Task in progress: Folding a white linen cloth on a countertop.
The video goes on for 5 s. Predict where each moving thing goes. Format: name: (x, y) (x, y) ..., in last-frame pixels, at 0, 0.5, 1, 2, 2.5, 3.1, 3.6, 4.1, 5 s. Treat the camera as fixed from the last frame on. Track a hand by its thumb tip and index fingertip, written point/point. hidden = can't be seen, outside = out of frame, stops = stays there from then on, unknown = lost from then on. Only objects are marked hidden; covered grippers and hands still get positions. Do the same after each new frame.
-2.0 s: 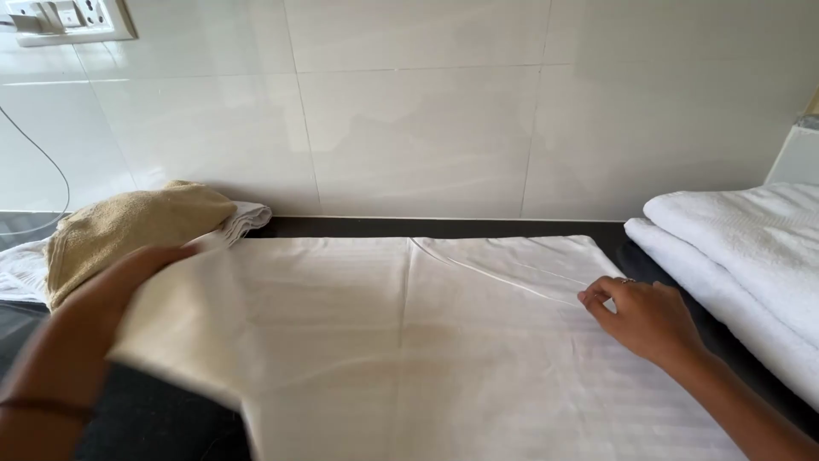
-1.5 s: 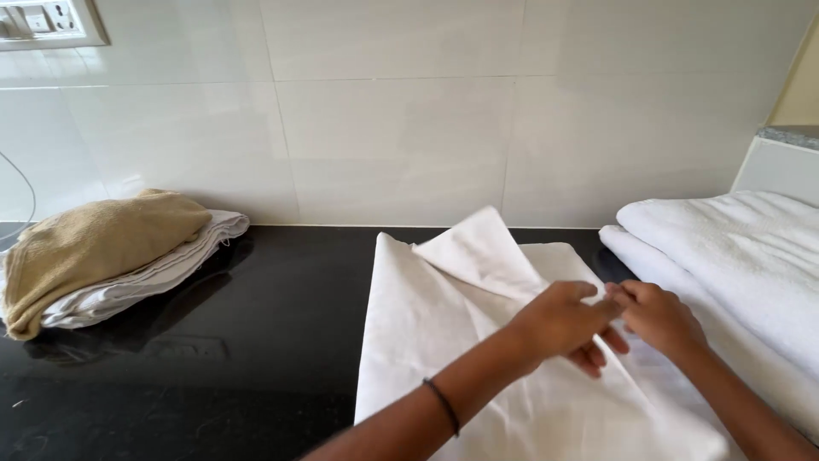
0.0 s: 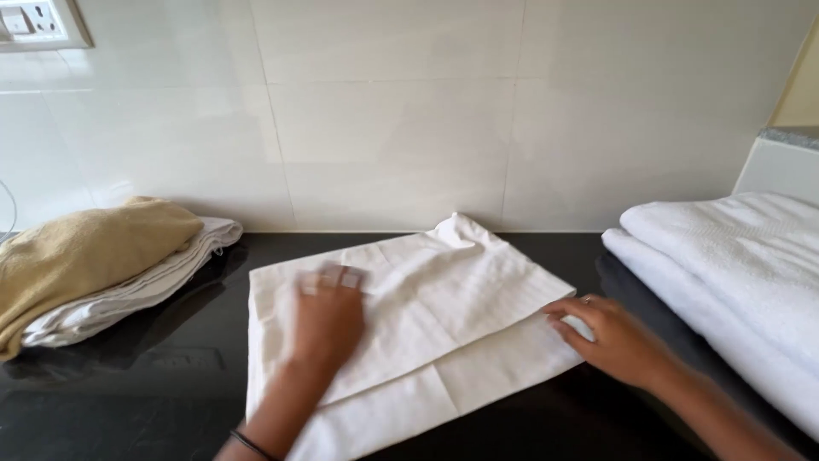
white linen cloth: (409, 327) (430, 323) (432, 326) (436, 342) (450, 340) (458, 361) (463, 366) (490, 384) (473, 357)
left hand: (352, 307)/(359, 279) (449, 377)/(455, 366) (392, 352)/(404, 329) (278, 457)/(309, 430) (263, 437)/(306, 410) outside outside outside/(407, 446) (347, 351)/(314, 343)
right hand: (552, 327)/(543, 311) (592, 312)/(590, 302) (595, 316)/(580, 298) (665, 378)/(662, 359) (658, 341)/(656, 330) (712, 415)/(707, 402) (722, 432)/(708, 417) (633, 460)/(657, 431) (558, 379)/(599, 368)

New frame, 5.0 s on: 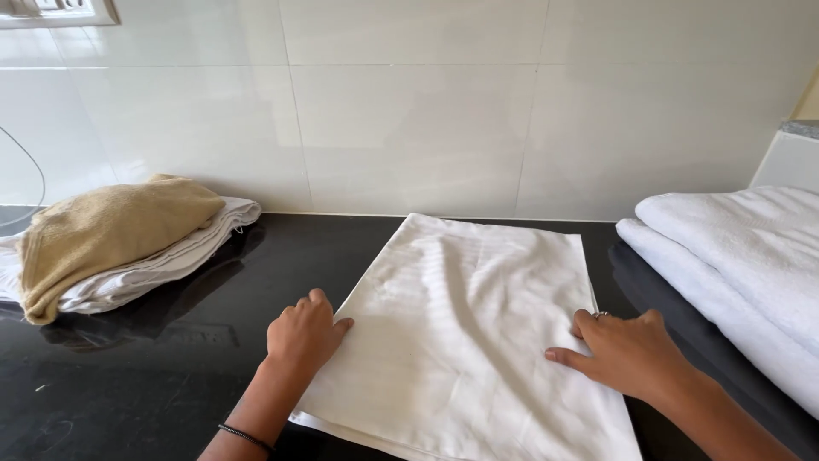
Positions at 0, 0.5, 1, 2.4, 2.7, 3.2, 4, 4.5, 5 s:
left hand: (351, 326)/(321, 319) (340, 317)/(346, 295) (372, 327)/(369, 309) (328, 411)/(360, 387) (301, 409)/(330, 402) (296, 408)/(330, 406) (339, 424)/(357, 417) (349, 432)/(341, 412) (457, 422)/(449, 419)
right hand: (550, 353)/(589, 344) (549, 330)/(554, 283) (541, 338)/(551, 306) (588, 457)/(565, 433) (627, 447)/(615, 431) (655, 450)/(645, 446) (664, 447)/(666, 447) (652, 458)/(656, 459) unknown

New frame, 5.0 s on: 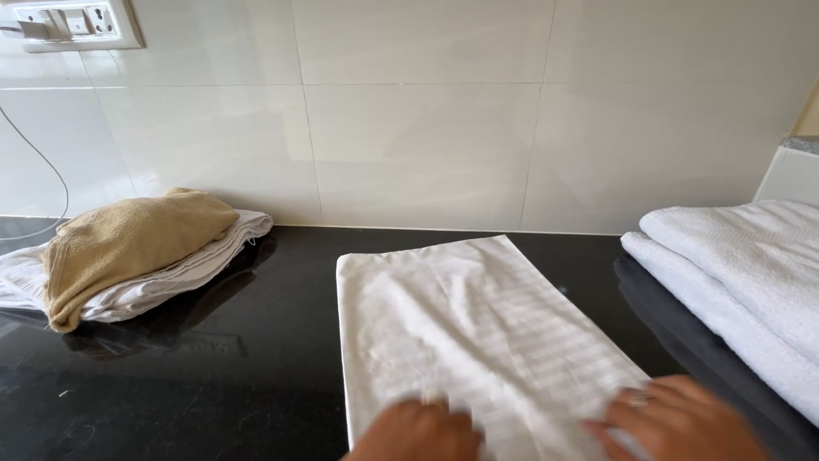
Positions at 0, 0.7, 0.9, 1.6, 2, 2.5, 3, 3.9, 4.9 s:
white linen cloth: (471, 348) (471, 350) (473, 350) (473, 357) (478, 356) (475, 346) (495, 344) (490, 352) (485, 350)
left hand: (465, 431)/(458, 428) (434, 360)/(441, 343) (440, 357)/(440, 335) (384, 329)/(366, 305) (353, 329)/(353, 306) (355, 347)/(342, 347) (451, 377)/(449, 352) (481, 390)/(463, 342) (444, 346)/(429, 314)

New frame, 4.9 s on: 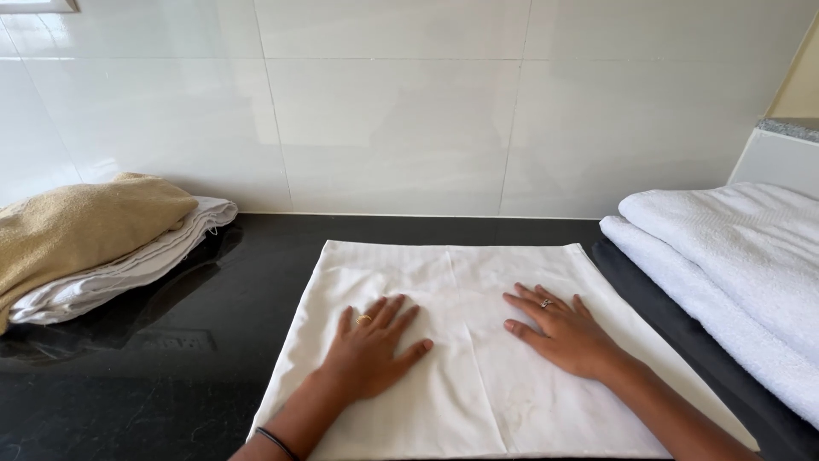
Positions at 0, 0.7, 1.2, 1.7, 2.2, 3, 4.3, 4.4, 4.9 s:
white linen cloth: (471, 343) (469, 347) (468, 344) (460, 338) (459, 332) (436, 311) (487, 323) stops
left hand: (427, 342)/(411, 305) (412, 347)/(393, 314) (487, 435)/(468, 339) (490, 424)/(487, 381) (443, 365)/(422, 320) (365, 342)/(328, 349) (493, 445)/(511, 403) (489, 439)/(508, 400) (354, 330)/(357, 320)
right hand: (505, 329)/(505, 298) (511, 328)/(514, 299) (469, 365)/(474, 336) (465, 357)/(453, 325) (486, 354)/(476, 321) (540, 342)/(535, 333) (544, 329)/(547, 304) (545, 327)/(547, 302) (614, 320)/(582, 306)

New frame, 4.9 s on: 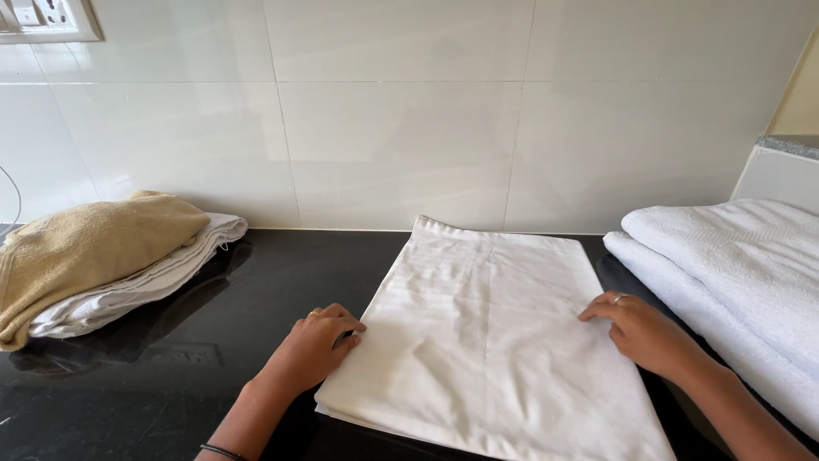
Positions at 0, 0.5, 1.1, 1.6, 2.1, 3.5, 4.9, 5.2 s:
white linen cloth: (486, 336) (487, 354) (484, 362) (483, 363) (480, 361) (500, 320) (501, 334) (498, 332)
left hand: (359, 340)/(362, 331) (364, 388)/(352, 382) (383, 326)/(352, 336) (338, 328)/(356, 316) (363, 358)/(384, 339) (381, 325)/(382, 336) (413, 337)/(412, 333) (386, 316)/(369, 303)
right hand: (615, 332)/(583, 318) (608, 333)/(605, 328) (592, 326)/(619, 338) (634, 356)/(627, 342) (603, 353)/(589, 349) (598, 317)/(584, 324) (620, 330)/(639, 342) (633, 314)/(662, 342)

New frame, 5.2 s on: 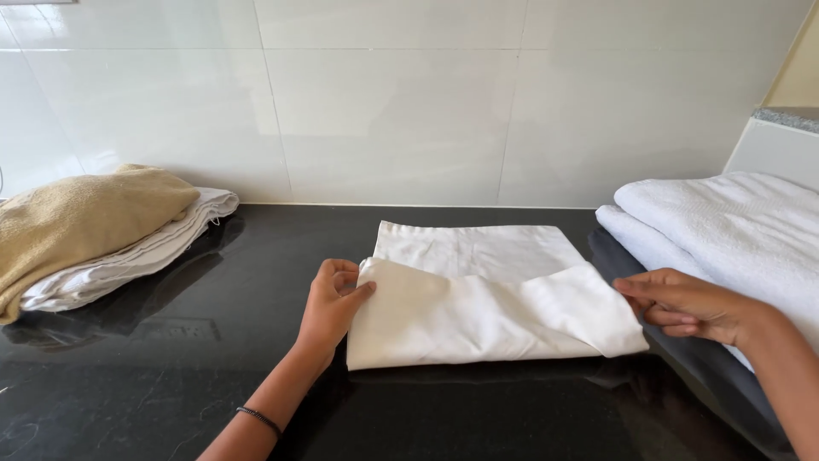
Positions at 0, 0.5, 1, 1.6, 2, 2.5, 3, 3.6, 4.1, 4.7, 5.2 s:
white linen cloth: (484, 300) (486, 339) (485, 301) (496, 331) (501, 318) (506, 369) (508, 379) (479, 377) (487, 367) (486, 360) (487, 357)
left hand: (373, 285)/(357, 273) (363, 355)/(381, 338) (359, 283)/(333, 273) (379, 304)/(382, 304) (383, 302)/(352, 278) (377, 319)/(358, 296) (395, 356)/(400, 338) (373, 288)/(363, 301) (361, 294)/(371, 298) (357, 280)/(349, 290) (356, 285)/(344, 296)
right hand: (615, 281)/(641, 307) (608, 327)/(622, 339) (584, 281)/(595, 295) (585, 298)/(607, 310) (600, 288)/(612, 288) (602, 329)/(627, 341) (611, 350)/(621, 345) (575, 331)/(603, 338) (580, 290)/(613, 306) (585, 281)/(585, 267) (586, 285)/(584, 266)

